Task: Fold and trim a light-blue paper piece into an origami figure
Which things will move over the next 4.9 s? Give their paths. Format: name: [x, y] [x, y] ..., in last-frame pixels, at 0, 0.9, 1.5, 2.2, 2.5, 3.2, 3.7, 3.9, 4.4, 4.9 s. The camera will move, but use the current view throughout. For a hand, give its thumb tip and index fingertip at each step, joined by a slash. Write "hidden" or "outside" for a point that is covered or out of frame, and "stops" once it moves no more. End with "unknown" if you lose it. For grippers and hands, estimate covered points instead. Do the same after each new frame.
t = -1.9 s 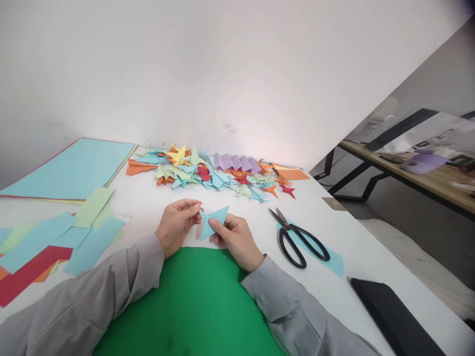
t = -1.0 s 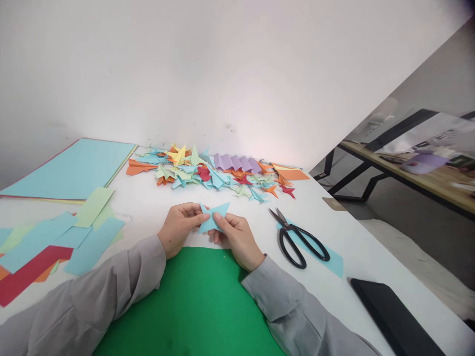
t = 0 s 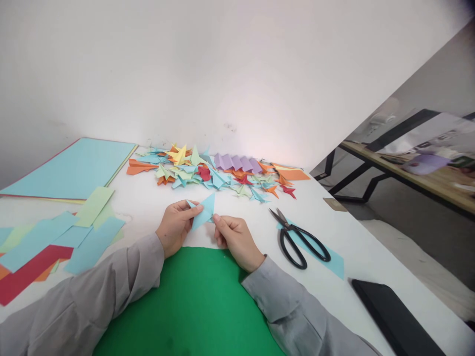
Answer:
light-blue origami figure: [205, 212] [210, 218] [216, 213] [214, 215] stops
left hand: [209, 207]/[202, 207] [214, 212]/[207, 215] [217, 217]/[207, 213] [207, 207]/[201, 204] [210, 212]/[206, 212] [210, 212]/[203, 209] [215, 219]/[208, 218] [215, 216]/[208, 216] [212, 210]/[207, 211] [216, 219]/[211, 215]
right hand: [214, 214]/[216, 238] [208, 219]/[214, 237] [216, 210]/[218, 231] [209, 218]/[210, 236] [209, 219]/[206, 231] [204, 225]/[215, 239] [207, 221]/[215, 238] [206, 220]/[219, 237] [203, 223]/[215, 238] [214, 212]/[218, 229]

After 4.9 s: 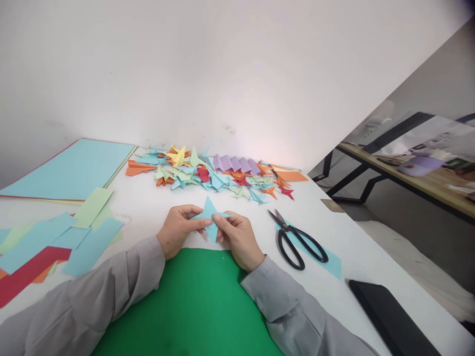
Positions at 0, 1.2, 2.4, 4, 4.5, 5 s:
light-blue origami figure: [210, 217] [211, 220] [206, 219] [217, 232] [209, 239] [228, 274]
left hand: [215, 221]/[209, 217] [201, 197]/[208, 211] [219, 230]/[208, 221] [218, 226]/[216, 239] [208, 244]/[212, 247] [217, 267]/[214, 273]

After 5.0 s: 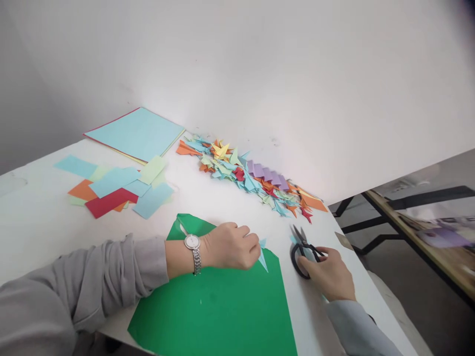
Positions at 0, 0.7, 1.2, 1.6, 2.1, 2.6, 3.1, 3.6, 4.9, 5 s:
light-blue origami figure: [262, 253] [246, 209] [254, 211] stops
black scissors: [306, 251] [282, 299] [273, 284] [274, 291] [270, 285] stops
left hand: [254, 245]/[247, 249] [253, 216]/[246, 217] [260, 218]/[254, 220] [258, 220]/[255, 220] stops
right hand: [301, 255]/[313, 249] [278, 269]/[251, 268] [265, 256]/[248, 263] [265, 263]/[247, 267] [258, 261]/[250, 281] [258, 261]/[254, 281] stops

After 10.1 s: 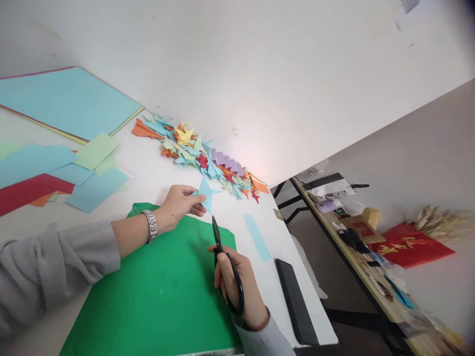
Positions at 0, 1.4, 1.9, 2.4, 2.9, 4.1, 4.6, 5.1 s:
light-blue origami figure: [206, 193] [199, 198] [209, 190] [205, 181] [200, 180] [210, 189] stops
black scissors: [224, 264] [256, 234] stops
left hand: [212, 198]/[204, 201] [209, 197]/[205, 199] [204, 176]/[210, 188] [210, 182]/[203, 187] [207, 179]/[199, 182] [202, 189]/[207, 186] [205, 196]/[211, 194] [198, 196]/[212, 188]
right hand: [216, 248]/[206, 250] [205, 188]/[193, 201] [214, 197]/[208, 198] [210, 188]/[206, 193] [203, 176]/[201, 185] [198, 191]/[197, 190] [202, 192]/[202, 190] [203, 191]/[203, 190]

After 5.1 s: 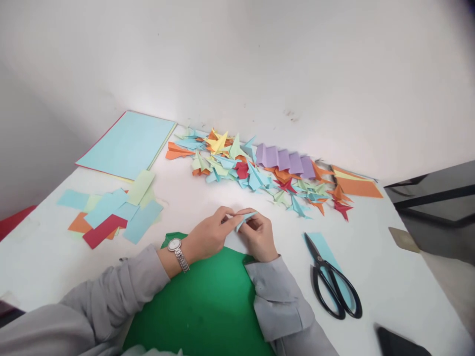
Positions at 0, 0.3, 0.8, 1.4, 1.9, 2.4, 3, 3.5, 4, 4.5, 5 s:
light-blue origami figure: [244, 219] [242, 215] [246, 218] [249, 217] [242, 210] [237, 212] [232, 219] [228, 222] [231, 221] [233, 215] [239, 212]
left hand: [227, 226]/[246, 216] [232, 225]/[243, 212] [233, 230]/[240, 216] [235, 236]/[237, 237] [229, 221]/[237, 219] [229, 220]/[226, 229] [233, 214]/[220, 198] [232, 215]/[222, 204] [230, 208]/[227, 204] [221, 197]/[220, 192] [233, 222]/[237, 219]
right hand: [234, 219]/[235, 217] [234, 218]/[235, 217] [240, 222]/[240, 224] [249, 217]/[250, 217] [239, 214]/[242, 220] [235, 215]/[241, 224] [229, 222]/[231, 225] [225, 221]/[224, 224] [228, 221]/[225, 221] [232, 214]/[232, 220] [241, 207]/[239, 219]

